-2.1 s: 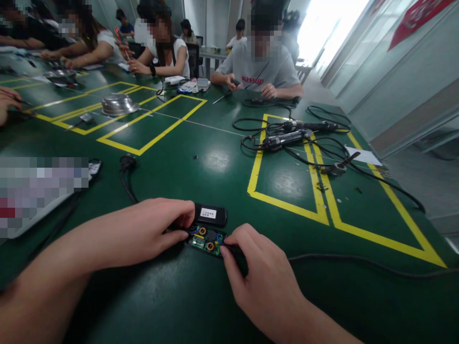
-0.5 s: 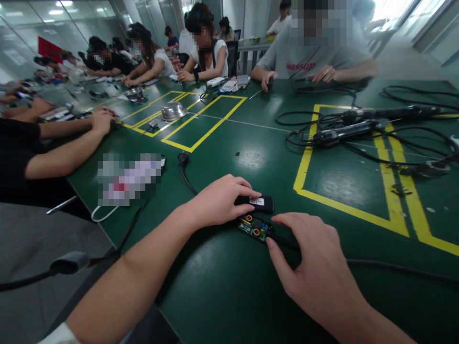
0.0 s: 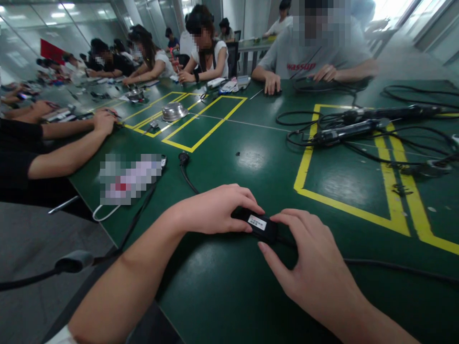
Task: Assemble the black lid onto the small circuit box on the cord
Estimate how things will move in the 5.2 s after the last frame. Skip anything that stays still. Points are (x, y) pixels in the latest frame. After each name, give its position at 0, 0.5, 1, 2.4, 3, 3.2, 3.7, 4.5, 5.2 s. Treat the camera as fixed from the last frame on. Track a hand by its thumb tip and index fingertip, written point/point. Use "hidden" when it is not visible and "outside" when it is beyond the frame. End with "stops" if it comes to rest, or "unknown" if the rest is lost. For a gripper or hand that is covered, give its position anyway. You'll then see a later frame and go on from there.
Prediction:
black lid with white label: (256, 224) (256, 225) (257, 225) (257, 207) (259, 207) (259, 207) (259, 207) (258, 214) (255, 224)
left hand: (252, 232)/(266, 220) (246, 236)/(260, 223) (248, 235)/(261, 224) (248, 205)/(263, 201) (239, 220)/(236, 221) (239, 214)/(235, 217) (240, 211)/(237, 215) (252, 220)/(261, 212) (250, 231)/(260, 226)
right hand: (267, 239)/(271, 224) (268, 237)/(266, 226) (267, 236)/(266, 228) (277, 236)/(273, 238) (275, 234)/(272, 240) (279, 233)/(276, 239) (279, 233)/(275, 243) (272, 239)/(275, 210) (266, 235)/(266, 226)

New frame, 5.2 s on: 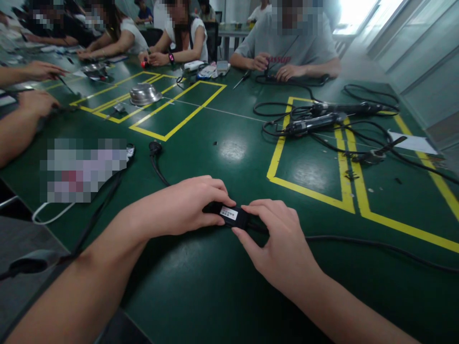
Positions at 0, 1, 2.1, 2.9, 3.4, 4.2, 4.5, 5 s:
black lid with white label: (229, 214) (229, 193) (229, 194) (229, 213) (228, 213) (232, 196) stops
left hand: (223, 221)/(233, 215) (211, 209)/(208, 207) (223, 190)/(228, 186) (221, 218)/(232, 210) (222, 222)/(230, 210) (210, 211)/(210, 211) (213, 208)/(209, 210) (206, 207)/(208, 209)
right hand: (239, 224)/(239, 215) (247, 223)/(244, 227) (252, 221)/(246, 221) (242, 226)/(243, 206) (240, 226)/(241, 211) (249, 224)/(246, 231) (250, 222)/(249, 231) (253, 222)/(254, 236)

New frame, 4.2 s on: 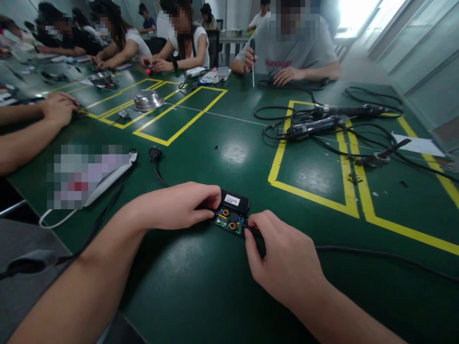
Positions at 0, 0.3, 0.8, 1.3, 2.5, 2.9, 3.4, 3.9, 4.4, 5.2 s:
black lid with white label: (233, 201) (233, 201) (233, 201) (229, 193) (229, 218) (230, 215) (231, 200) (232, 200) (232, 200) (219, 189)
left hand: (211, 216)/(210, 215) (214, 213)/(209, 214) (207, 211)/(209, 213) (226, 203)/(235, 192) (221, 225)/(234, 221) (223, 223)/(242, 200) (219, 200)/(231, 194) (211, 217)/(210, 218) (207, 213)/(207, 216) (218, 195)/(221, 188)
right hand: (250, 228)/(247, 236) (251, 227)/(250, 235) (254, 227)/(255, 241) (254, 231)/(250, 224) (237, 230)/(241, 221) (238, 229)/(245, 206) (251, 229)/(248, 228) (249, 230)/(247, 236) (254, 227)/(253, 238) (252, 232)/(245, 211)

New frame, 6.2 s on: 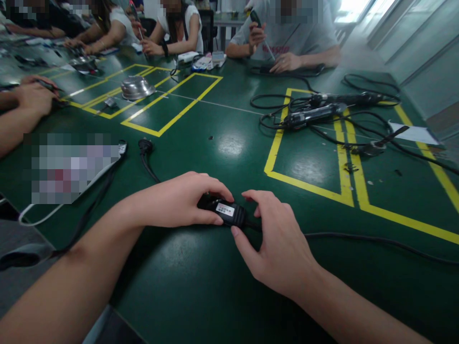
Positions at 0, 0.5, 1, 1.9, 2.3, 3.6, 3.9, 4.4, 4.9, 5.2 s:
black lid with white label: (225, 210) (222, 187) (224, 187) (224, 187) (225, 185) (223, 189) stops
left hand: (221, 221)/(232, 206) (220, 193)/(225, 183) (207, 210)/(203, 212) (210, 199)/(208, 203) (220, 190)/(229, 179) (219, 194)/(220, 188) (210, 209)/(211, 210) (209, 209)/(208, 209) (200, 206)/(204, 208) (202, 205)/(203, 211)
right hand: (239, 224)/(239, 200) (245, 221)/(244, 215) (243, 221)/(240, 226) (250, 215)/(245, 223) (250, 222)/(246, 203) (245, 220)/(243, 221) (246, 221)/(243, 227) (246, 218)/(243, 224) (248, 220)/(241, 227) (248, 219)/(242, 229)

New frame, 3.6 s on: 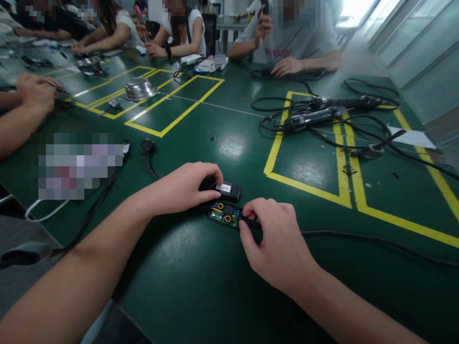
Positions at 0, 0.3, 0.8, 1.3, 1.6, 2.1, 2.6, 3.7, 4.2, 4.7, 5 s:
black lid with white label: (223, 189) (221, 190) (221, 190) (221, 190) (221, 190) (215, 179) (227, 212) (222, 213) (225, 194) (220, 186) (220, 186)
left hand: (219, 194)/(220, 189) (210, 209)/(211, 209) (209, 208)/(208, 208) (200, 206)/(204, 208) (202, 204)/(203, 210) (209, 190)/(222, 181) (213, 220)/(232, 206) (211, 220)/(230, 211) (216, 202)/(226, 191) (208, 207)/(205, 206) (207, 208)/(204, 210)
right hand: (244, 220)/(242, 221) (245, 221)/(242, 226) (245, 218)/(242, 223) (248, 220)/(240, 227) (247, 219)/(241, 229) (248, 224)/(244, 210) (236, 226)/(236, 209) (231, 225)/(230, 209) (238, 223)/(240, 201) (242, 221)/(237, 224) (244, 218)/(240, 226)

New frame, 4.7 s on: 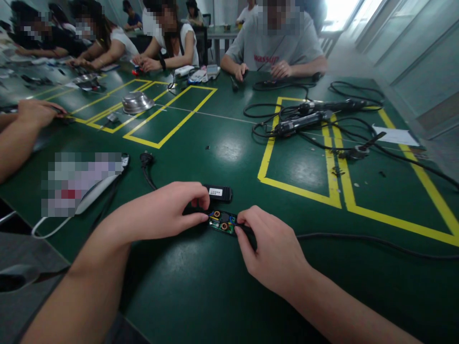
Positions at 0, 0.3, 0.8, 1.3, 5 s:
black lid with white label: (217, 193) (217, 193) (217, 193) (216, 194) (236, 220)
small circuit box on black cord: (222, 222) (222, 220) (222, 220) (223, 219) (236, 227)
left hand: (207, 215)/(204, 214) (207, 215)/(204, 218) (201, 212)/(199, 216) (219, 199)/(227, 188) outside
right hand: (240, 227)/(235, 230) (242, 223)/(239, 231) (245, 224)/(240, 232) (244, 223)/(240, 218) (239, 230)/(244, 218)

